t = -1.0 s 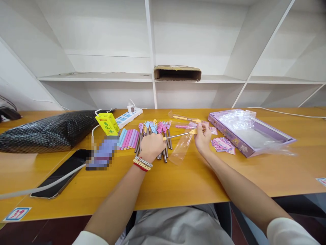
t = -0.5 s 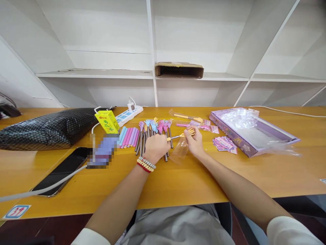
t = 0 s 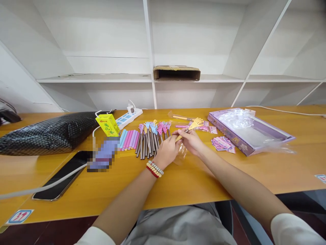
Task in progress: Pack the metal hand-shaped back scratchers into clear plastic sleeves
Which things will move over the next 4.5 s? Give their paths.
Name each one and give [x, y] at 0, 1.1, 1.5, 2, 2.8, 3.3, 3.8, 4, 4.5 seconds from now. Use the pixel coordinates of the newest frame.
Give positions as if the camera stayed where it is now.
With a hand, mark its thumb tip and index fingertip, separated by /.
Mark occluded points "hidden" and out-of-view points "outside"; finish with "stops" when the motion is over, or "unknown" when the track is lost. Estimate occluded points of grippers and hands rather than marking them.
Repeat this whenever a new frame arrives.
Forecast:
metal back scratcher with yellow claw: [189, 129] [197, 134] [199, 132] [196, 128] [208, 131] [214, 128] [205, 130] stops
yellow handle grip: [179, 138] [184, 144] [186, 144] [182, 142] [186, 143] [172, 136] [181, 143] [180, 143] [184, 145]
left hand: [180, 141]/[181, 137] [189, 148]/[183, 145] [193, 148]/[187, 145] [188, 151]/[186, 138] [193, 149]/[181, 153] [180, 138]/[171, 144] [185, 146]/[182, 140] [182, 145]/[181, 142] [182, 147]/[183, 147]
right hand: [179, 133]/[182, 136] [184, 134]/[196, 141] [188, 132]/[198, 138] [184, 136]/[192, 137] [199, 129]/[210, 134] [221, 117]/[219, 127] [224, 123]/[207, 135] [220, 124]/[204, 137] [213, 122]/[200, 133]

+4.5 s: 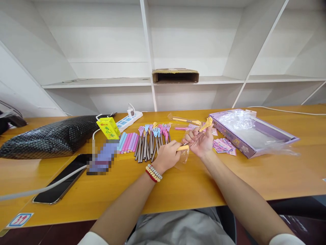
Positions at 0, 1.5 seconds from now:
metal back scratcher with yellow claw: [201, 131] [194, 132]
left hand: [181, 149]/[182, 149] [182, 146]/[177, 153]
right hand: [211, 124]/[199, 135] [191, 131]/[186, 139]

